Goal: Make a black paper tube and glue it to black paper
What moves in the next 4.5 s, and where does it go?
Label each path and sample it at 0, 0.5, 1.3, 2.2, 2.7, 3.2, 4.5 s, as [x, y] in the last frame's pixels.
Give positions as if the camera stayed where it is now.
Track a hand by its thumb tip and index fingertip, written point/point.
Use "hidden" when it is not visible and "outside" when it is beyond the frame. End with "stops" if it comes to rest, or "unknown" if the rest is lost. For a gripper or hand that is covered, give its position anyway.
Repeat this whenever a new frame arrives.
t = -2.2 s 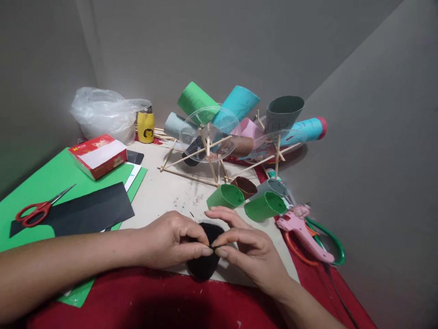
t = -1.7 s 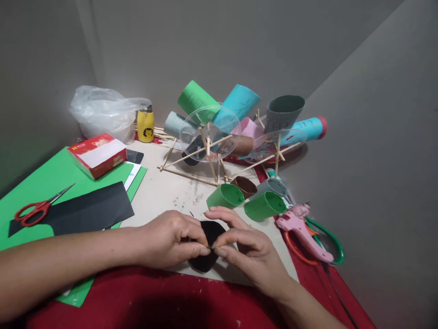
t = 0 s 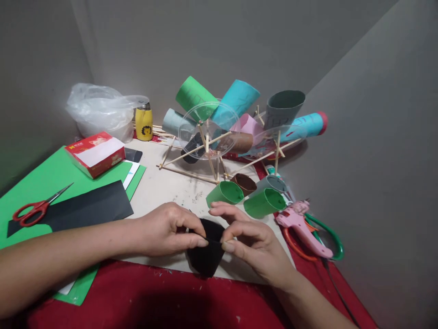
left hand: [206, 247]/[205, 251] [205, 243]/[203, 251] [205, 246]/[204, 255] [207, 245]/[205, 254] [209, 244]/[206, 255] [206, 250]/[206, 257] [206, 245]/[208, 241]

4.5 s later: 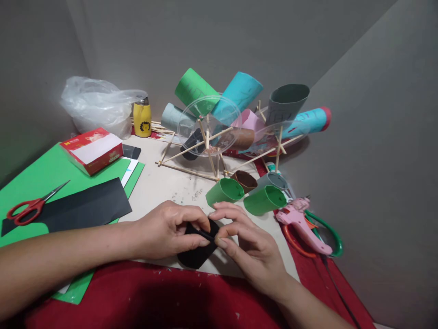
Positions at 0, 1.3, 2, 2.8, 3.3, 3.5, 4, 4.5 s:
black paper tube: [199, 249] [199, 245] [199, 243] [204, 236] [206, 235] [205, 236] [207, 235] [203, 235]
left hand: [205, 244]/[208, 239] [205, 239]/[208, 235] [206, 247]/[203, 246] [198, 248]/[198, 251] [200, 244]/[197, 246] [201, 244]/[198, 245] [207, 245]/[206, 254] [207, 242]/[207, 249]
right hand: [217, 237]/[217, 244] [219, 234]/[220, 241] [215, 240]/[210, 243] [218, 244]/[208, 246] [225, 235]/[214, 232] [217, 239]/[210, 237] [225, 237]/[214, 242] [216, 239]/[213, 245]

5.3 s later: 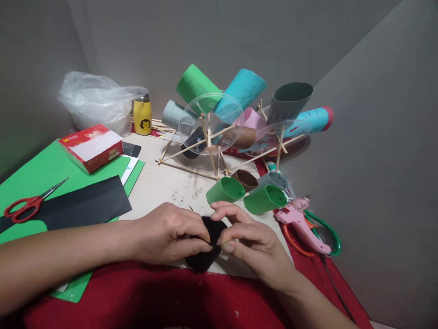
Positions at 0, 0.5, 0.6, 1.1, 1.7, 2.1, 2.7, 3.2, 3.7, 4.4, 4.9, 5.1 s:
black paper tube: [207, 247] [208, 255] [209, 258] [213, 259] [212, 250] [213, 256] [209, 246] [212, 246] [211, 258] [207, 253] stops
left hand: [209, 247]/[208, 254] [211, 253]/[208, 263] [211, 251]/[208, 261] [211, 255]/[206, 266] [209, 257]/[203, 268] [211, 255]/[206, 266] [208, 254]/[201, 264] [208, 253]/[201, 264] [209, 257]/[201, 265] [212, 255]/[203, 264] [208, 248]/[205, 260] [207, 251]/[202, 262]
right hand: [220, 245]/[219, 252] [223, 253]/[219, 256] [225, 253]/[221, 254] [229, 260]/[223, 259] [222, 252]/[221, 256] [226, 259]/[224, 260] [222, 254]/[217, 255] [223, 250]/[221, 254] [226, 254]/[225, 258] [221, 259]/[216, 256] [220, 254]/[218, 257] [220, 254]/[218, 259]

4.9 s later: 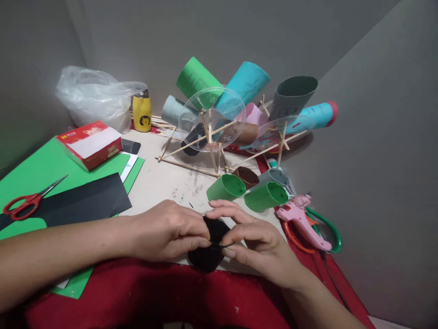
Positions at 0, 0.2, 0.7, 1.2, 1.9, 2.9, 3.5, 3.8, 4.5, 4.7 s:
black paper tube: [209, 249] [209, 248] [210, 260] [200, 241] [234, 211] [193, 267] [197, 267] [192, 270] [191, 264] [199, 261]
left hand: [208, 246]/[205, 257] [207, 248]/[202, 259] [213, 224]/[200, 234] [207, 199]/[200, 205] [203, 193]/[201, 200] [214, 252]/[200, 254] [207, 246]/[197, 251] [207, 250]/[195, 257] [206, 246]/[191, 252] [207, 239]/[193, 247]
right hand: [220, 252]/[219, 255] [220, 251]/[218, 257] [233, 229]/[221, 233] [226, 234]/[222, 236] [241, 235]/[232, 239] [211, 249]/[207, 252] [215, 245]/[215, 252] [207, 248]/[207, 257] [205, 246]/[204, 253] [215, 242]/[217, 251]

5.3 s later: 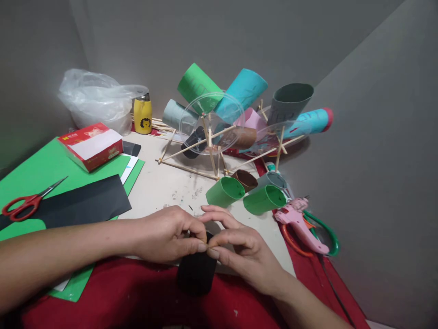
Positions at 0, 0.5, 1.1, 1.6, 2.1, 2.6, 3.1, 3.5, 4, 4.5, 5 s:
black paper tube: [197, 268] [206, 270] [209, 273] [200, 269] [211, 252] [194, 250] [193, 246] [196, 248] [195, 256] [200, 260] [195, 258]
left hand: [205, 251]/[194, 257] [211, 244]/[198, 254] [210, 239]/[199, 249] [206, 246]/[193, 250] [203, 209]/[196, 217] [200, 211]/[196, 218] [202, 218]/[196, 228] [204, 216]/[192, 227] [209, 222]/[190, 235] [211, 231]/[199, 243] [214, 239]/[204, 249]
right hand: [208, 252]/[206, 258] [221, 245]/[218, 247] [228, 244]/[229, 249] [211, 247]/[212, 252] [235, 224]/[216, 222] [221, 231]/[214, 239] [210, 218]/[208, 232] [214, 219]/[211, 229] [214, 235]/[214, 237] [220, 241]/[220, 246] [212, 246]/[210, 246]

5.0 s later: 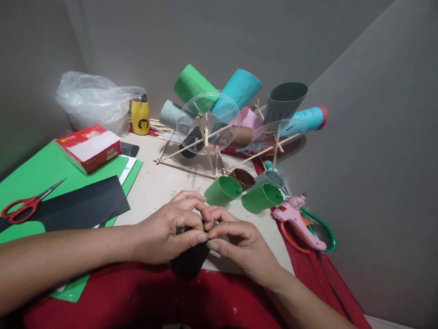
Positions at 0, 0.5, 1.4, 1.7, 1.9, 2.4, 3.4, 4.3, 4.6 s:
black paper tube: [191, 256] [200, 251] [198, 246] [201, 250] [203, 251] [178, 176] [169, 179] stops
short green paper tube: [223, 191] [223, 191] [223, 191] [223, 191] [223, 191] [222, 192] [202, 233] [196, 257] [199, 255]
left hand: [210, 237]/[200, 247] [205, 232]/[196, 240] [205, 239]/[199, 246] [209, 247]/[203, 251] [205, 232]/[199, 239] [183, 186]/[180, 190] [206, 261]/[206, 257] [214, 239]/[201, 244] [211, 245]/[200, 252]
right hand: [208, 245]/[206, 244] [222, 240]/[218, 240] [216, 242]/[210, 235] [213, 250]/[213, 255] [221, 240]/[222, 245] [240, 199]/[236, 188] [211, 260]/[205, 271] [214, 243]/[213, 251] [219, 251]/[216, 259]

